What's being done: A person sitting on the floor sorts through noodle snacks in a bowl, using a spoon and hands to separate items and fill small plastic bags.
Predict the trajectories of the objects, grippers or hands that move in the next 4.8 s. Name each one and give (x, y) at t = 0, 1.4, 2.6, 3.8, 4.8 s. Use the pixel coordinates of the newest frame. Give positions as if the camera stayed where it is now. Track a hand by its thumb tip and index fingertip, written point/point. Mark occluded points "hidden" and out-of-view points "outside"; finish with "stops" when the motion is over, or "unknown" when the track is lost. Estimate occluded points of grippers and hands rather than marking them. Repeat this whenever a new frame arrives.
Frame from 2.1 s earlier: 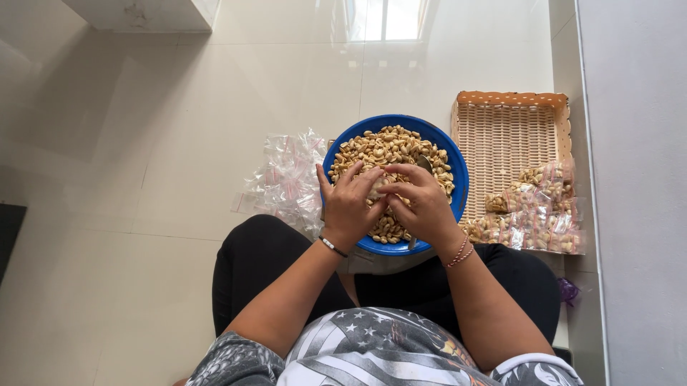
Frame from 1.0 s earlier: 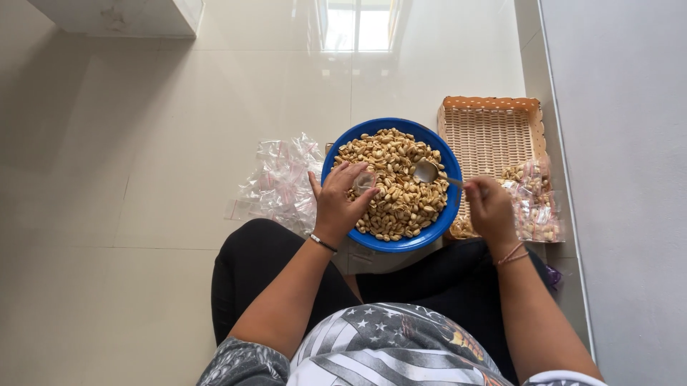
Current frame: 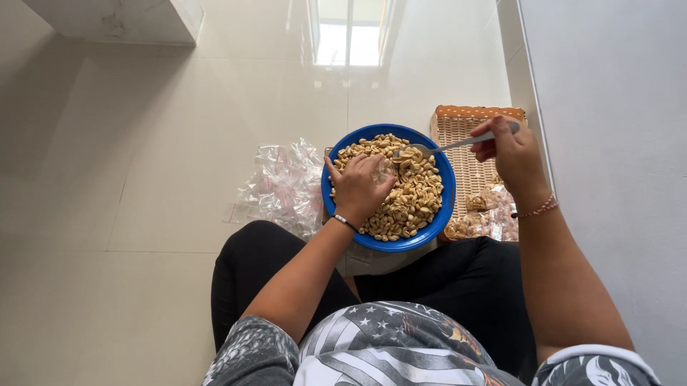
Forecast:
metal spoon: (449, 147) (439, 172) (412, 159) (430, 151) (431, 195)
small clear plastic bag: (383, 172) (383, 169) (388, 168) (392, 162) (398, 173)
left hand: (394, 177)/(382, 157) (390, 174)/(382, 157) (398, 175)/(387, 158) (400, 169)/(387, 155) (398, 180)/(407, 163)
right hand: (499, 113)/(475, 133) (466, 151)/(453, 162) (433, 147)/(438, 158) (456, 149)/(450, 156) (426, 192)/(421, 169)

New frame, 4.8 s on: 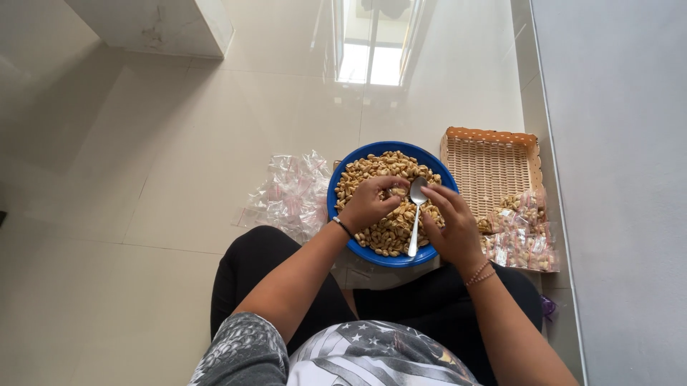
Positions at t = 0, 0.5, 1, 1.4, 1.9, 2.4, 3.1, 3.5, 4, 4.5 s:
small clear plastic bag: (398, 192) (396, 200) (396, 186) (395, 178) (399, 184) (399, 192) (397, 194) (395, 200) (395, 184) (400, 184)
left hand: (398, 199)/(408, 183) (396, 211)/(396, 196) (393, 179)/(394, 175) (398, 179)/(395, 172) (396, 180)/(397, 178) (400, 186)/(399, 183) (399, 185)/(397, 184) (396, 189)/(396, 190) (396, 183)/(396, 174) (401, 190)/(397, 183)
right hand: (425, 213)/(421, 190) (393, 201)/(398, 196) (406, 185)/(401, 176) (401, 182)/(403, 172) (401, 185)/(403, 177) (404, 187)/(405, 184) (405, 191)/(406, 191) (400, 194)/(401, 195) (412, 187)/(411, 181) (400, 199)/(403, 196)

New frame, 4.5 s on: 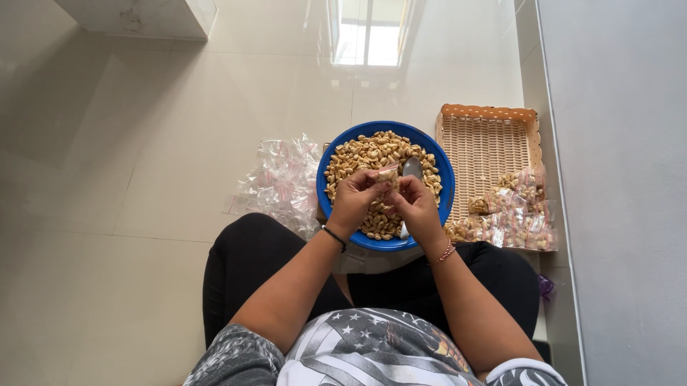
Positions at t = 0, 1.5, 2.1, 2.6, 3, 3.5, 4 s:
small clear plastic bag: (389, 177) (385, 196) (472, 201) (466, 209) hidden hidden hidden
left hand: (389, 184)/(385, 176) (389, 187)/(392, 188) (338, 168)/(336, 153) (336, 171)/(335, 159) (307, 166)/(306, 157) (311, 209)/(291, 185) (294, 193)/(294, 194)
right hand: (389, 192)/(393, 189) (387, 194)/(390, 189) (479, 203)/(475, 197) (468, 204)/(468, 199) (457, 217)/(456, 215) (459, 212)/(459, 207) (455, 203)/(459, 197)

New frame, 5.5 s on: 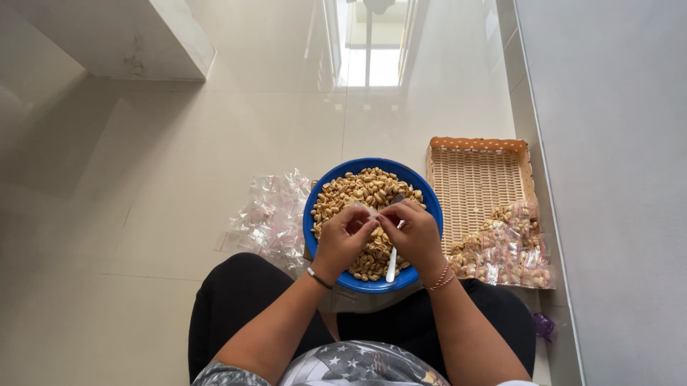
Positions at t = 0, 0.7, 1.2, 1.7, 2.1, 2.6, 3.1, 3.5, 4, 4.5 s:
metal spoon: (394, 244) (394, 244) (394, 244) (394, 244) (394, 244) (394, 244) (394, 244) (394, 244) (394, 244) (410, 238)
small clear plastic bag: (367, 212) (371, 228) (381, 228) (377, 230) (377, 227) (365, 228) (355, 231) (363, 239) (355, 235) (347, 232)
left hand: (380, 225)/(373, 218) (370, 231)/(362, 239) (380, 240)/(387, 206) (378, 234)/(384, 199) (377, 234)/(384, 204) (375, 233)/(373, 207) (377, 234)/(370, 206) (366, 241)/(375, 217) (373, 240)/(368, 219) (364, 234)/(358, 217)
right hand: (379, 218)/(380, 216) (386, 231)/(380, 231) (391, 227)/(382, 227) (380, 235)/(379, 229) (376, 234)/(384, 236) (373, 239)/(367, 223) (385, 264)/(386, 242) (361, 235)/(367, 235) (402, 260)/(394, 242) (425, 237)/(430, 236)

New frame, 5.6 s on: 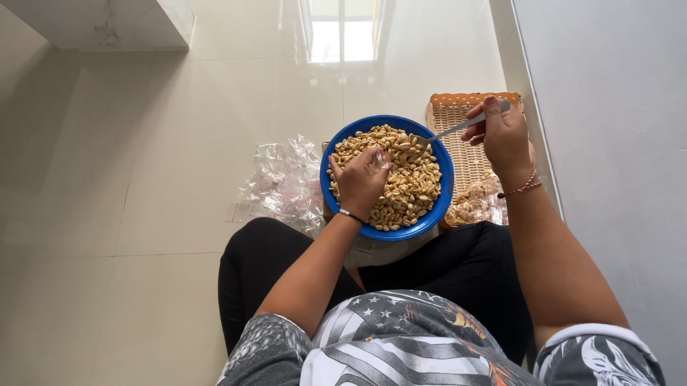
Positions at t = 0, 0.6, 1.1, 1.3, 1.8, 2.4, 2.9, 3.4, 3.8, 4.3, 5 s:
metal spoon: (451, 131) (438, 129) (425, 135) (423, 138) (427, 140) (433, 154) (442, 156) (438, 133) (424, 138) (437, 163) (434, 191)
small clear plastic bag: (379, 162) (389, 164) (393, 165) (391, 163) (391, 163) (380, 163) (373, 164) (392, 158) (392, 159) (384, 156) (395, 165)
left hand: (391, 166)/(381, 152) (401, 165)/(391, 151) (406, 172)/(394, 155) (402, 171)/(392, 152) (404, 172)/(395, 153) (397, 167)/(389, 149) (384, 163)/(381, 155) (402, 163)/(394, 154) (401, 164)/(392, 150) (393, 161)/(390, 146) (397, 170)/(405, 146)
right hand: (496, 95)/(472, 116) (459, 89)/(453, 117) (436, 100)/(440, 123) (427, 112)/(437, 126) (433, 114)/(443, 126) (453, 133)/(450, 143) (486, 138)/(466, 149) (460, 102)/(453, 123) (435, 126)/(441, 134) (448, 173)/(451, 170) (412, 174)/(404, 157)

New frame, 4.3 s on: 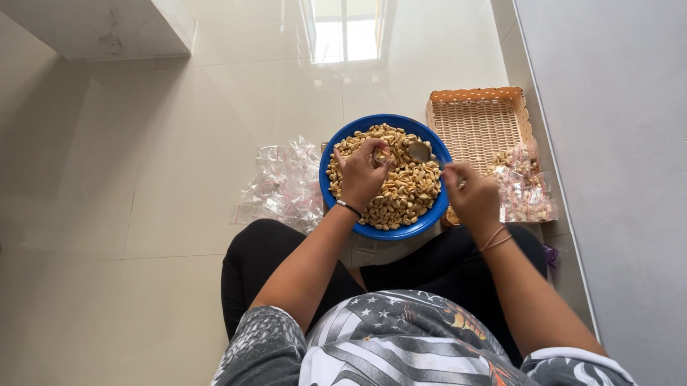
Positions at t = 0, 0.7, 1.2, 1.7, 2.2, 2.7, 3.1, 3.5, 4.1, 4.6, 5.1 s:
metal spoon: (435, 162) (439, 189) stops
small clear plastic bag: (381, 157) (392, 165) (407, 169) (406, 177) (405, 173) (405, 175) (406, 174) (406, 175) (405, 164) (400, 162) (404, 155)
left hand: (391, 161)/(387, 146) (395, 170)/(402, 145) (408, 169)/(406, 157) (407, 171)/(406, 165) (410, 174)/(405, 164) (410, 175)/(404, 165) (406, 168)/(406, 164) (406, 168)/(408, 167) (404, 163)/(399, 149) (400, 161)/(392, 145) (403, 158)/(401, 139)
right hand: (446, 171)/(449, 168) (409, 174)/(400, 157) (410, 169)/(416, 167) (409, 178)/(408, 171) (411, 175)/(412, 172) (416, 175)/(417, 176) (412, 175)/(413, 173) (410, 176)/(411, 174) (424, 157)/(417, 151) (404, 180)/(406, 167) (409, 171)/(416, 147)

